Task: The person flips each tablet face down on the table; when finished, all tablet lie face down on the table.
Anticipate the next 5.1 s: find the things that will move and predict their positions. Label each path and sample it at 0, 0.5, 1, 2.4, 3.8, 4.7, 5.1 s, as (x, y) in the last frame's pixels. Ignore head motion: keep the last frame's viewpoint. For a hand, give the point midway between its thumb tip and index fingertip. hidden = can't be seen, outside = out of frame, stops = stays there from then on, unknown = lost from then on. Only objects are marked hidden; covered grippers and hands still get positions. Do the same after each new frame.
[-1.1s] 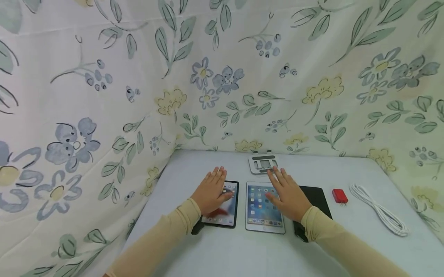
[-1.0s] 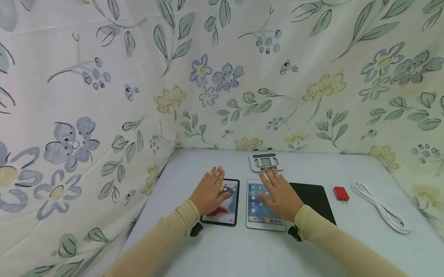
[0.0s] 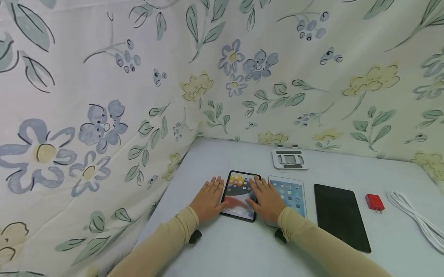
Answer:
gray tablet with thin black bezel: (240, 195) (240, 195) (240, 195) (246, 190) (239, 187) (235, 187) (237, 189)
left hand: (225, 193) (225, 197) (227, 200) (236, 196) (238, 181) (222, 184) (222, 186)
right hand: (249, 190) (246, 193) (245, 193) (246, 185) (240, 178) (241, 197) (242, 197)

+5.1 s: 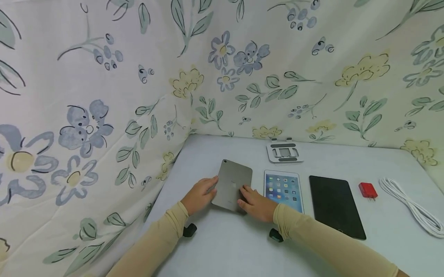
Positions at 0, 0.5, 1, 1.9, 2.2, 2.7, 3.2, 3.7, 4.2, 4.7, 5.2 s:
left hand: (217, 184) (217, 190) (222, 185) (252, 182) (260, 182) (262, 183) (263, 187) (268, 197) (271, 203) stops
right hand: (238, 194) (237, 197) (243, 191) (290, 185) (297, 185) (298, 186) (297, 189) (293, 190) (290, 192) unknown

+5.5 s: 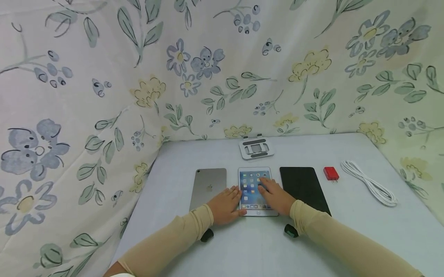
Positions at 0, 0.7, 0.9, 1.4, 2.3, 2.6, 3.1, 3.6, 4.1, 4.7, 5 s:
gold tablet with white front: (257, 191) (257, 189) (257, 188) (262, 185) (262, 185) (258, 186) (251, 185) (247, 187) (253, 191) (254, 194) (256, 194)
left hand: (244, 202) (245, 201) (245, 201) (252, 200) (261, 195) (258, 185) (246, 181) (238, 186) (239, 193) (238, 196) (246, 183)
right hand: (259, 183) (263, 177) (263, 174) (264, 169) (255, 167) (250, 168) (247, 172) (251, 180) (256, 183) (254, 190) (263, 186)

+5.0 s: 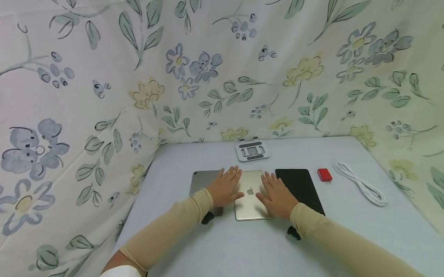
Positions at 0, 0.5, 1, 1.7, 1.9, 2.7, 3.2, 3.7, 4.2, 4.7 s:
dark gray tablet with black front: (300, 192) (300, 192) (300, 192) (300, 192) (300, 192) (301, 192) (304, 187) (308, 187) (295, 187) (286, 186)
left hand: (243, 184) (263, 184) (281, 191) (290, 201) (290, 202) unknown

